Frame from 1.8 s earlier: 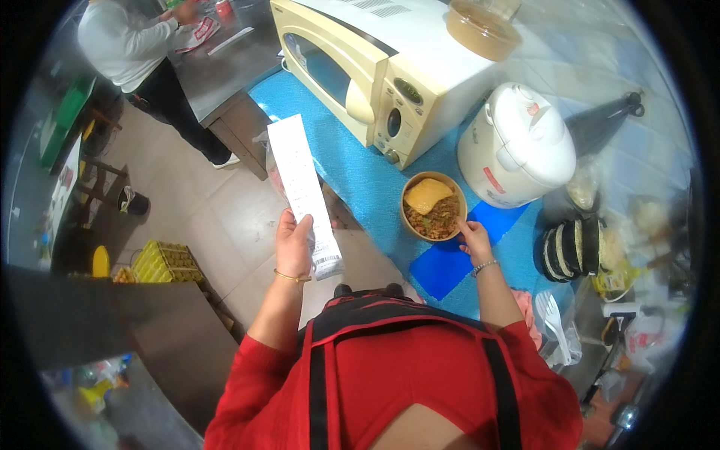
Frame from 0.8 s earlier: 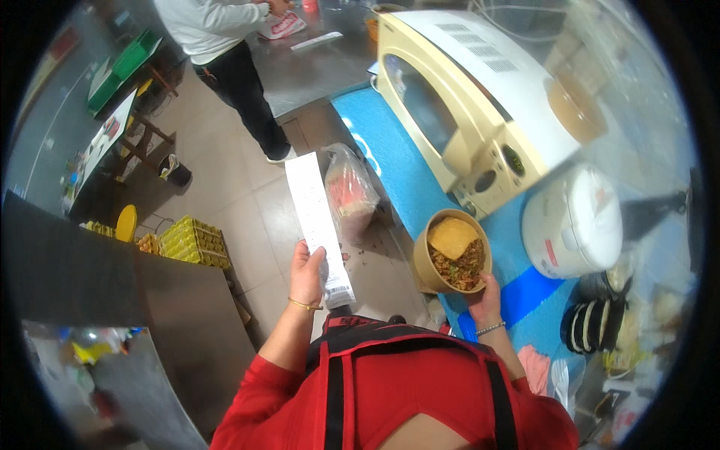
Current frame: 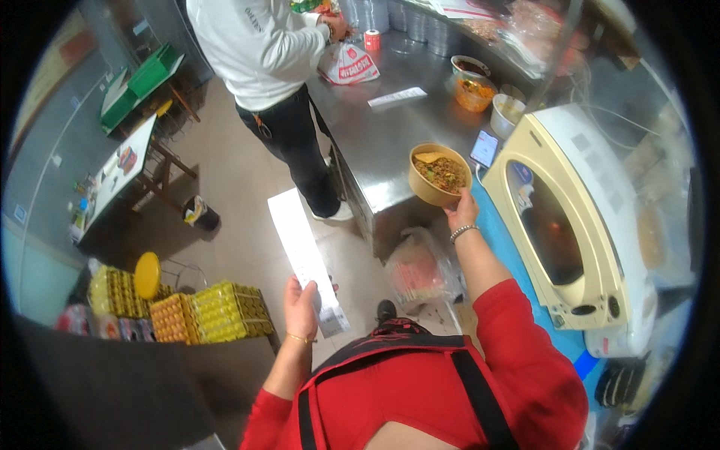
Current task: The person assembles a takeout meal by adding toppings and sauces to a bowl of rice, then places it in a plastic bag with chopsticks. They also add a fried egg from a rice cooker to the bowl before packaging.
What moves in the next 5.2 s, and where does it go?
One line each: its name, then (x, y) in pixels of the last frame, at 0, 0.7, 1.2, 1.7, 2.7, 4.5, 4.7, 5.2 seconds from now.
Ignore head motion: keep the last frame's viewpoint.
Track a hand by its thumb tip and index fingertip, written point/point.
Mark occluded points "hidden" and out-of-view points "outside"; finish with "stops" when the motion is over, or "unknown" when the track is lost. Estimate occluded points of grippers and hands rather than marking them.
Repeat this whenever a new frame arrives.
brown paper bowl of rice: (440, 174) (426, 120) stops
long white paper receipt: (305, 259) (354, 102) (362, 97) (387, 90) (376, 131) (372, 133) (372, 124) (379, 120)
flat fried egg: (429, 157) (428, 109) stops
left hand: (314, 283)/(311, 274) (362, 181)/(363, 176) (378, 164)/(381, 160) (389, 131)/(393, 127) (368, 175)/(365, 158) (361, 171)/(370, 164) (367, 180)/(368, 165) (371, 184)/(366, 158)
right hand: (463, 187)/(461, 187) (449, 219)/(443, 220) (444, 284)/(441, 285) (465, 296)/(461, 296) (465, 317)/(462, 318) (458, 328)/(454, 330) (451, 298)/(446, 304) (448, 182)/(450, 186)

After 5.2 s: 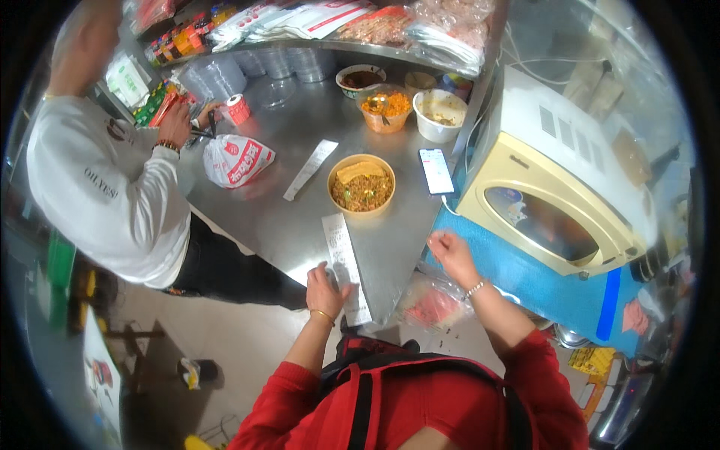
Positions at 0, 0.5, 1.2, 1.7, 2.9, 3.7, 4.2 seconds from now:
long white paper receipt: (345, 268) (285, 164) stops
metal spoon: (381, 105) (381, 105) (395, 95) (403, 114) (380, 178) (362, 188) (361, 183)
left hand: (349, 287)/(326, 264) (314, 255)/(311, 232) (360, 192)/(356, 180) (353, 186)/(353, 181) (359, 165)/(357, 164) (352, 173)/(351, 172) (351, 170)/(351, 168)
right hand: (429, 242)/(432, 243) (397, 117)/(403, 113) (406, 104)/(404, 100) (412, 113)/(406, 115) (421, 189)/(415, 190) (375, 217)/(370, 209) (379, 216)/(374, 207)

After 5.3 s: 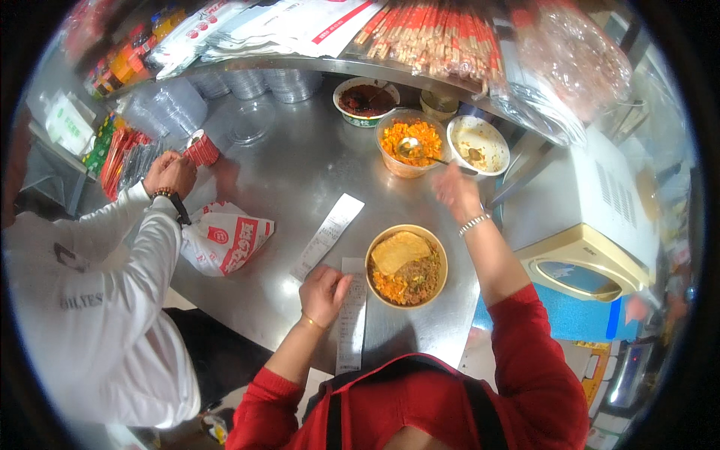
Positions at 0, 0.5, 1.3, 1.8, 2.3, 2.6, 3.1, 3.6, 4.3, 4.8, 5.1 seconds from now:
black sauce ladle: hidden (393, 112) (368, 98) (369, 99) (374, 99) (374, 104) (390, 107) (452, 267) (453, 289) (450, 296) (461, 275)
left hand: (348, 278)/(340, 282) (327, 315)/(325, 319) (327, 322)/(323, 325) (326, 320)/(322, 327) (325, 318)/(321, 326) (322, 316)/(320, 323) (321, 312)/(319, 320) (321, 302)/(317, 312) stops
right hand: (446, 167)/(438, 170) (409, 101)/(422, 86) (376, 89)/(377, 83) (381, 83)/(383, 87) (402, 88)/(394, 98) (395, 95)/(389, 108) (428, 106)/(418, 108) (504, 266)/(492, 265) (482, 319)/(472, 318) (478, 325)/(470, 324) (496, 300)/(490, 295)

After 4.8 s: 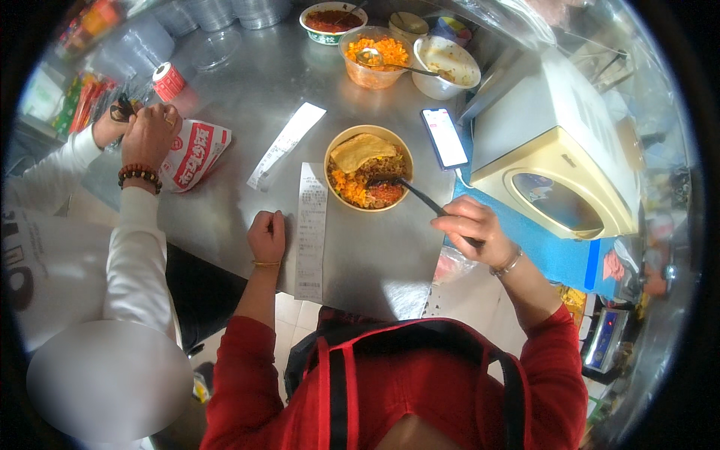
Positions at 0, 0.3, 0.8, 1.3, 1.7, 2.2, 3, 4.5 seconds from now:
black sauce ladle: (417, 193) (428, 171) (381, 26) (334, 20) (347, 23) (357, 22) (412, 196) hidden
left hand: (278, 213)/(275, 224) (278, 213)/(275, 224) (282, 219)/(280, 228) (284, 230)/(280, 237) (286, 233)/(280, 234) (281, 223)/(278, 235) (281, 214)/(276, 224) (281, 216)/(278, 228)
right hand: (451, 231)/(441, 225) (469, 201)/(462, 194) (427, 35)/(416, 35) (338, 19)/(336, 17) (354, 20)/(351, 24) (395, 19)/(386, 22) (447, 228)/(436, 223) (372, 46)/(360, 48)

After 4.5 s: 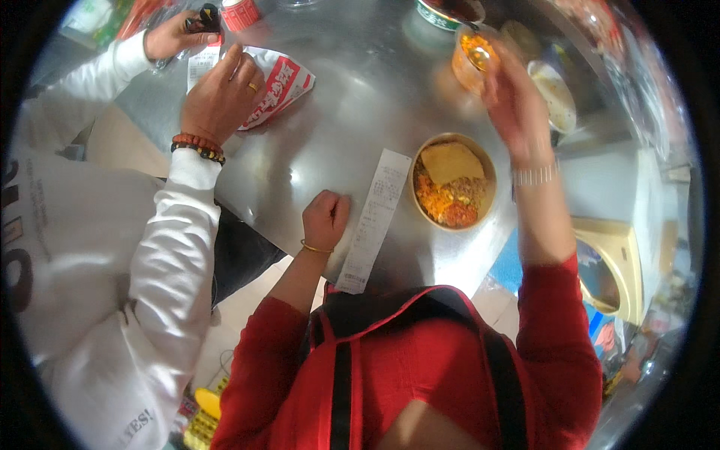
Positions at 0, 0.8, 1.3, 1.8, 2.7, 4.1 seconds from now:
left hand: (344, 196)/(336, 206) (353, 271)/(348, 262) (394, 283)/(379, 286) (397, 281)/(383, 282) (492, 386)/(489, 383) (596, 374)/(597, 370)
right hand: (505, 62)/(491, 57) (510, 308)/(504, 315) (503, 334)/(499, 336) (495, 334)/(489, 336) (510, 407)/(495, 413) (624, 388)/(624, 385)

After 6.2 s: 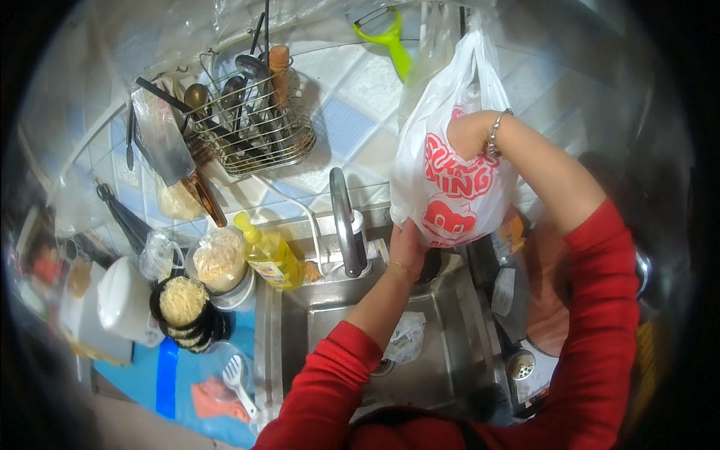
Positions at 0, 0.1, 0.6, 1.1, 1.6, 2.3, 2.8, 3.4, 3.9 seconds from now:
white plastic bag with red cartoon print: (452, 163) (450, 162) (451, 148) (449, 148) (444, 158) (435, 167) (448, 171) (442, 160) (435, 182)
crumpled clear plastic wrapper: hidden hidden hidden hidden (512, 56) (434, 347) stops
clear sealed food packet: hidden hidden hidden hidden hidden hidden hidden (479, 107) (518, 219)
left hand: (412, 209)/(415, 197) (413, 198)/(417, 185) (402, 173)/(408, 156) (375, 197)/(390, 184) (364, 215)/(381, 201) (361, 218)/(382, 203) (399, 209)/(426, 198) (376, 221)/(399, 211) (430, 312)/(405, 278)
right hand: (464, 154)/(468, 155) (460, 155)/(462, 155) (444, 172)/(437, 164) (450, 124)/(446, 117) (519, 44)/(485, 44) (478, 136)/(473, 134) (459, 186)/(465, 169) (487, 91)/(486, 85) (519, 157)/(512, 160)

